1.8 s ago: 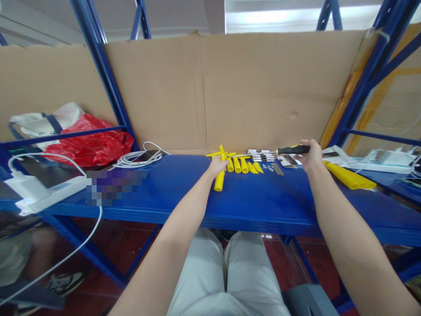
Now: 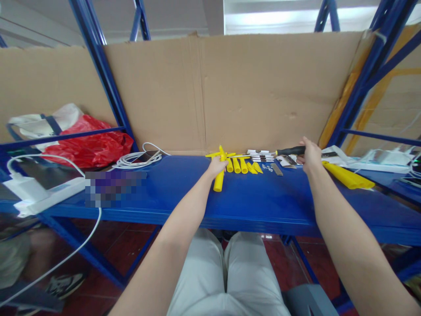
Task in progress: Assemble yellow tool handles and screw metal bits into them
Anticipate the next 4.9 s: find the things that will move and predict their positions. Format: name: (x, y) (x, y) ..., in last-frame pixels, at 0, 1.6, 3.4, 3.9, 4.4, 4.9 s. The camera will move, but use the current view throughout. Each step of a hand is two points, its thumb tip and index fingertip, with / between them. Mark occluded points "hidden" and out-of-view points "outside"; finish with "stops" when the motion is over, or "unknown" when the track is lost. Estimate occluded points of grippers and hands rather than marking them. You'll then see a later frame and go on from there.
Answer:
black and yellow screwdriver: hidden (285, 151) (287, 153) (272, 158) (250, 172) (248, 177)
yellow plastic scraper handle: (220, 170) (221, 171) (222, 170) (222, 170) (226, 172) (231, 175)
left hand: (227, 165)/(229, 163) (226, 164)/(229, 163) (228, 165)/(229, 163) (228, 165)/(229, 163) (232, 166)/(233, 164) (240, 169)/(242, 169)

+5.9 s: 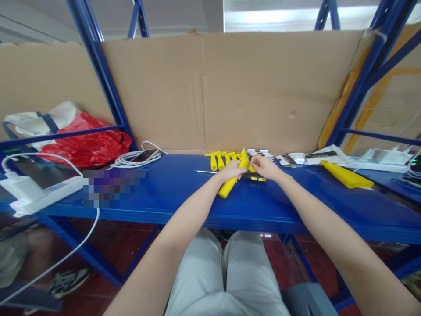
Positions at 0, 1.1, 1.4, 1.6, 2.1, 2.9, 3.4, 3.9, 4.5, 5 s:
black and yellow screwdriver: (246, 176) (246, 176) (246, 176) (246, 176) (246, 176) (246, 176) (246, 176) (248, 174) (278, 153) (287, 147)
yellow plastic scraper handle: (234, 176) (234, 177) (235, 176) (244, 171) (258, 166) (227, 171) (229, 172) (226, 171) stops
left hand: (244, 172)/(244, 172) (243, 173)/(243, 173) (246, 173)/(246, 171) (254, 169)/(254, 166) (268, 163)/(270, 161) (235, 164)/(231, 153) (235, 167)/(232, 153) (231, 165)/(229, 153) stops
right hand: (253, 165)/(251, 166) (274, 168)/(271, 170) (273, 167)/(270, 168) (271, 167)/(269, 167) (274, 165)/(271, 166) (271, 171)/(263, 172) (268, 161)/(262, 160) (256, 179)/(255, 179) (283, 153)/(278, 149) (292, 151)/(290, 145)

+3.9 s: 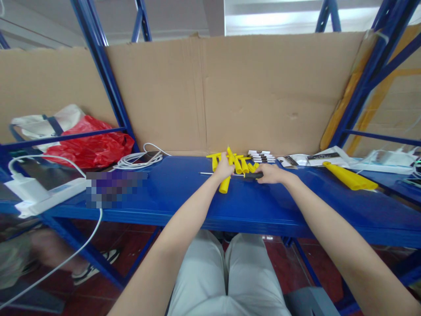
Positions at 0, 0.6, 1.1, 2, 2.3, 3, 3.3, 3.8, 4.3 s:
black and yellow screwdriver: (250, 176) (280, 155) (289, 149) (287, 153) (286, 153) (286, 153) (286, 154) (288, 153) (284, 152)
right hand: (258, 180)/(256, 180) (284, 154)/(280, 150) (294, 152)/(292, 146) (290, 155)/(289, 151) (290, 156)/(288, 151) (291, 156)/(288, 150) (290, 156)/(288, 152) (287, 154)/(295, 149) (288, 154)/(289, 151)

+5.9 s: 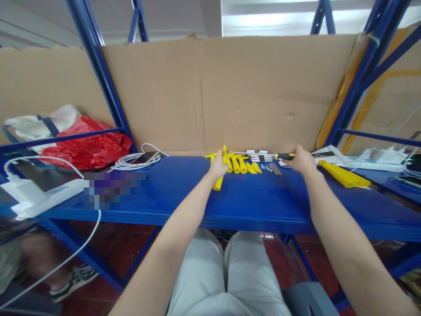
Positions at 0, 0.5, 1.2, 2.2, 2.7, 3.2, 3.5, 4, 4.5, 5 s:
right hand: (282, 158)/(289, 154) (283, 159)/(286, 156) (283, 160)/(284, 156) (281, 165)/(283, 159) (280, 165)/(281, 162) (282, 164)/(279, 162) (282, 169)/(282, 163) (282, 166)/(280, 164) (276, 165)/(282, 163) (283, 161)/(282, 156)

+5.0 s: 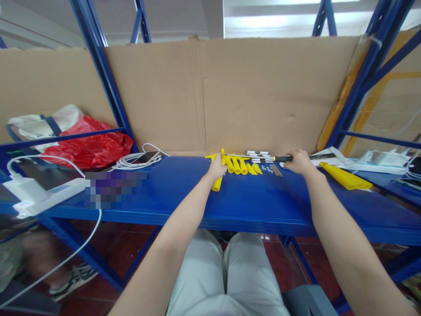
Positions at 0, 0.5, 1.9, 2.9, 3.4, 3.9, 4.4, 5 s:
right hand: (283, 162)/(282, 157) (281, 162)/(285, 158) (283, 163)/(284, 158) (281, 165)/(284, 158) (281, 165)/(283, 159) (281, 166)/(282, 162) (281, 166)/(280, 165) (281, 166)/(279, 166)

